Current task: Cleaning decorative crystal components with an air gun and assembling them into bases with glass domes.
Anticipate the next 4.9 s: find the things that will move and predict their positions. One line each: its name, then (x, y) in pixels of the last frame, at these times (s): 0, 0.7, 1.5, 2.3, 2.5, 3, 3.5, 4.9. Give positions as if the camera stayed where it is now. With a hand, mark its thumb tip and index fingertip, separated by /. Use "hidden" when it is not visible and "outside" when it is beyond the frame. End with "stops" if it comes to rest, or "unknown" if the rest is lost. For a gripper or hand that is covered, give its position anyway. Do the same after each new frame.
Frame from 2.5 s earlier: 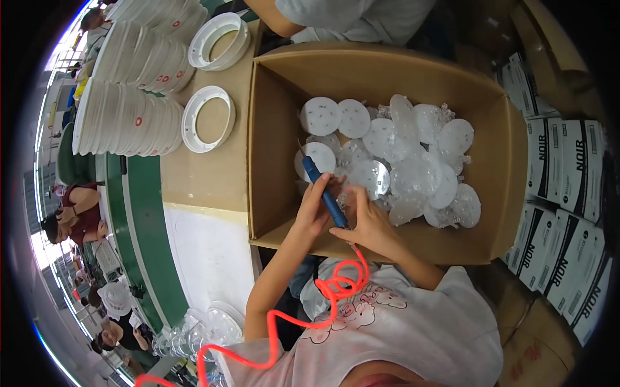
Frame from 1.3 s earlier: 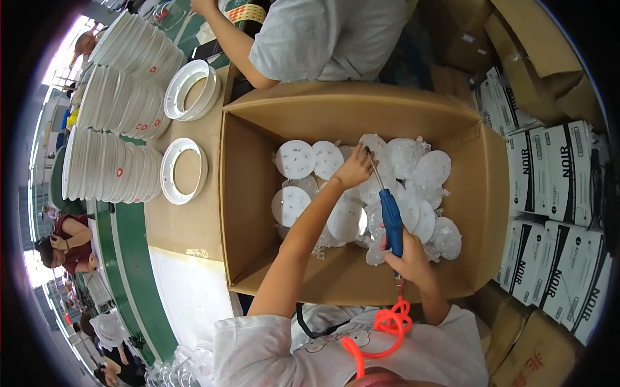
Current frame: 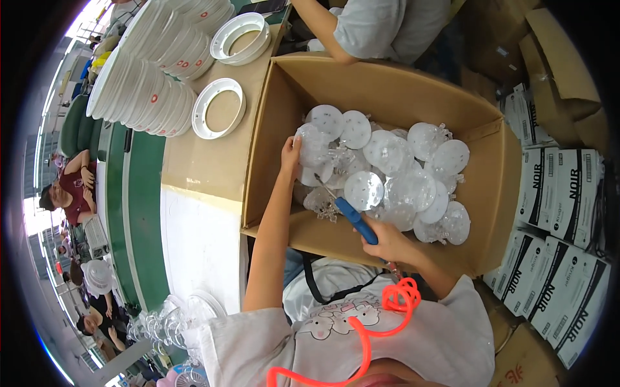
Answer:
blue air gun with orange hose: (356, 220) (359, 204) (357, 206) (355, 205) (357, 203) (409, 210) (399, 193) (386, 193)
crystal ornament on round disc: (313, 145) (312, 146) (310, 138) (317, 147) (317, 148) (308, 131) (183, 206) (190, 212)
left hand: (301, 137)/(304, 140) (304, 139)/(311, 142) (295, 134)/(302, 135) (307, 141)/(309, 139) (309, 141)/(312, 140) (289, 127)/(292, 125) (162, 210)/(167, 206) (338, 169)/(309, 151)
right hand: (366, 243)/(360, 227) (366, 228)/(365, 213) (364, 234)/(362, 218) (363, 231)/(360, 215) (363, 231)/(362, 214) (416, 251)/(388, 225) (400, 229)/(384, 207) (387, 222)/(378, 204)

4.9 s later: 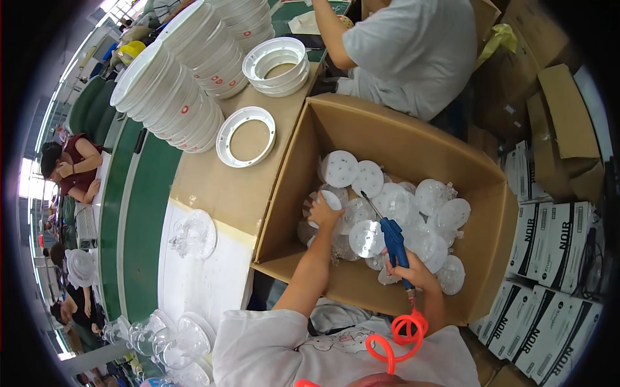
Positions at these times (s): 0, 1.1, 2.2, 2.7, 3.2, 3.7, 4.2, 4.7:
blue air gun with orange hose: (394, 244) (370, 258) (371, 257) (369, 252) (365, 260) (376, 248) stops
crystal ornament on round disc: (325, 206) (322, 199) (322, 197) (318, 194) stops
left hand: (344, 214)/(318, 192) (318, 185)/(320, 175) (309, 179)/(318, 174) (304, 176)/(319, 181) (304, 176)/(318, 178) (302, 176)/(318, 176) (311, 176)/(325, 179) (303, 175)/(318, 177)
right hand: (393, 271)/(385, 253) (377, 282)/(367, 268) (377, 285)/(367, 268) (372, 279)/(368, 267) (370, 281)/(366, 272) (376, 272)/(373, 264) stops

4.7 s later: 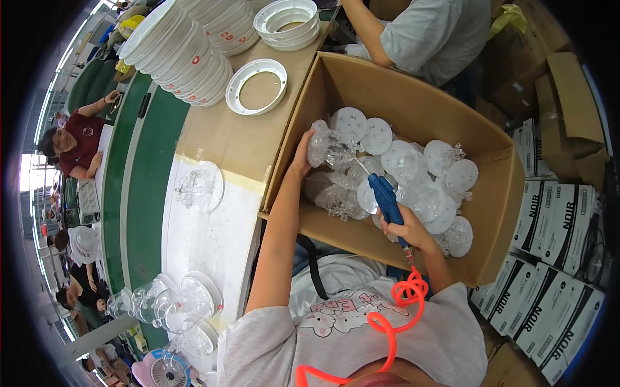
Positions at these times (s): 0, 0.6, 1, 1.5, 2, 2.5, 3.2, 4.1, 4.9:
blue air gun with orange hose: (386, 199) (387, 206) (381, 212) (379, 208) (433, 197) (424, 203) (414, 206) (399, 214) (399, 207)
crystal ornament on round disc: (327, 145) (324, 141) (324, 142) (328, 143) (325, 146) (227, 145) (230, 146) stops
left hand: (311, 129)/(326, 132) (305, 126)/(323, 127) (306, 126)/(324, 127) (313, 127)/(328, 132) (301, 133)/(323, 128) (200, 164)/(210, 137) (216, 161)/(229, 156) (352, 149)/(365, 116) (359, 140)/(359, 102)
right hand: (387, 225)/(381, 214) (390, 228)/(383, 219) (389, 235)/(380, 225) (384, 231)/(378, 221) (434, 236)/(411, 215) (428, 238)/(405, 216) (420, 243)/(396, 222) (400, 236)/(407, 222) (401, 229)/(402, 214)

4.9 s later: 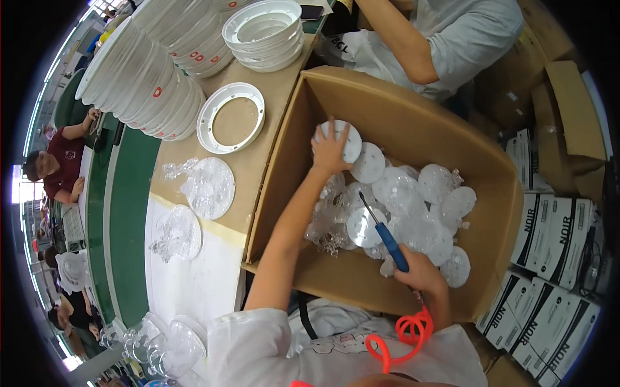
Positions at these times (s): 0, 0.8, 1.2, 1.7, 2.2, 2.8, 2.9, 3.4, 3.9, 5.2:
blue air gun with orange hose: (391, 247) (369, 253) (363, 254) (367, 248) (360, 247) (354, 255) (359, 250) (375, 247) (372, 242) (443, 238)
crystal ornament on round disc: (338, 142) (320, 172) (316, 172) (317, 172) (316, 167) (317, 187) (319, 187) (315, 177) (315, 177) (229, 255)
left hand: (347, 167)/(346, 126) (311, 162)/(318, 158) (308, 162)/(314, 158) (308, 161)/(317, 163) (307, 162)/(313, 157) (315, 179)/(315, 171) (315, 178)/(317, 172) (301, 164)/(314, 166) (303, 165)/(316, 167) (178, 283)/(197, 246)
right hand: (394, 270)/(395, 254) (370, 278)/(363, 263) (365, 279)/(357, 263) (368, 274)/(364, 257) (366, 274)/(359, 258) (365, 281)/(356, 264) (369, 277)/(361, 259) (383, 275)/(375, 262) (375, 268)/(370, 256) (439, 270)/(420, 240)

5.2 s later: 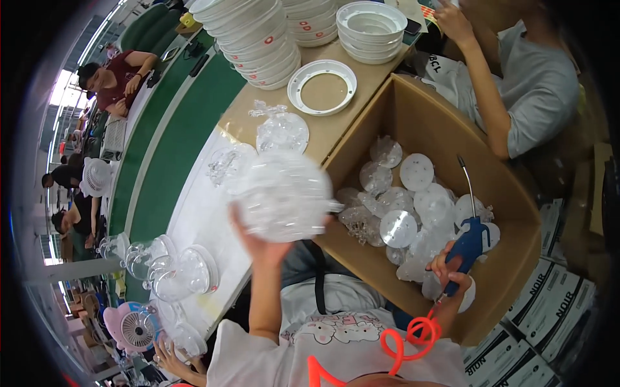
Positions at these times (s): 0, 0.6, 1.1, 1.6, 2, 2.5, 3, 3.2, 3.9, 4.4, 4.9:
blue air gun with orange hose: (466, 250) (453, 244) (445, 242) (444, 239) (462, 242) (456, 246) (451, 244) (446, 243) (398, 240) (397, 238) (396, 236)
crystal ornament on round disc: (283, 196) (208, 133) (210, 134) (218, 129) stops
crystal ornament on round disc: (398, 228) (398, 228) (398, 228) (398, 228) (398, 228) (398, 228) (402, 225) (398, 202) (361, 177) stops
left hand: (225, 203)/(261, 175) (183, 142)/(195, 131) (189, 143)/(202, 147) (194, 138)/(196, 139) (371, 220)/(389, 196) (384, 251)/(414, 219) (382, 244)/(414, 221) (387, 225)/(402, 189) (359, 162)/(362, 168) stops
right hand: (454, 277)/(446, 246) (443, 271)/(433, 243) (434, 272)/(423, 245) (433, 272)/(421, 243) (446, 272)/(437, 244) (440, 277)/(434, 248) (435, 275)/(430, 246) (431, 274)/(426, 249) (395, 267)/(391, 254) (393, 263)/(390, 251) (393, 259)/(389, 250)

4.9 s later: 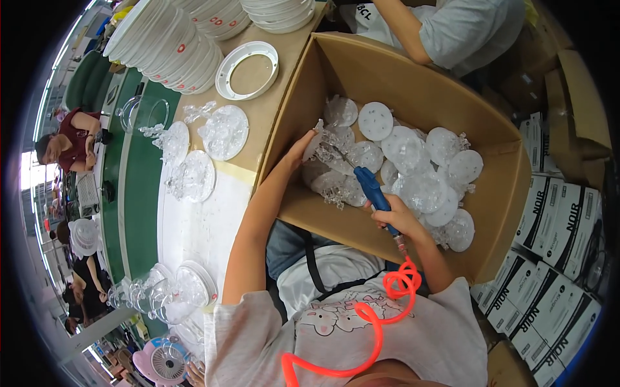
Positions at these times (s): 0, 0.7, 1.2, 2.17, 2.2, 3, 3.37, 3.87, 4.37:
blue air gun with orange hose: (372, 191) (368, 196) (376, 192) (377, 194) (382, 193) (336, 138) hidden hidden hidden
crystal ornament on round disc: (323, 144) (328, 144) (325, 139) (319, 134) (317, 131) (229, 286) (229, 291) (233, 282) (240, 287)
white plastic ring base: (247, 71) (247, 71) (247, 71) (247, 71) (247, 71) (247, 71) (247, 71) (261, 57) (429, 189)
left hand: (317, 130)/(327, 138) (320, 132)/(328, 138) (312, 125)/(325, 134) (304, 119)/(321, 125) (302, 116)/(321, 121) (217, 306)/(219, 272) (220, 306)/(222, 275) (223, 298)/(232, 265) (231, 310)/(232, 282)
right hand: (375, 215)/(369, 207) (371, 223)/(365, 215) (379, 216)/(373, 210) (381, 221)/(373, 211) (387, 220)/(378, 209) (325, 124)/(333, 137) (328, 109)/(336, 101) (264, 78)/(263, 67) (448, 128)/(426, 107)

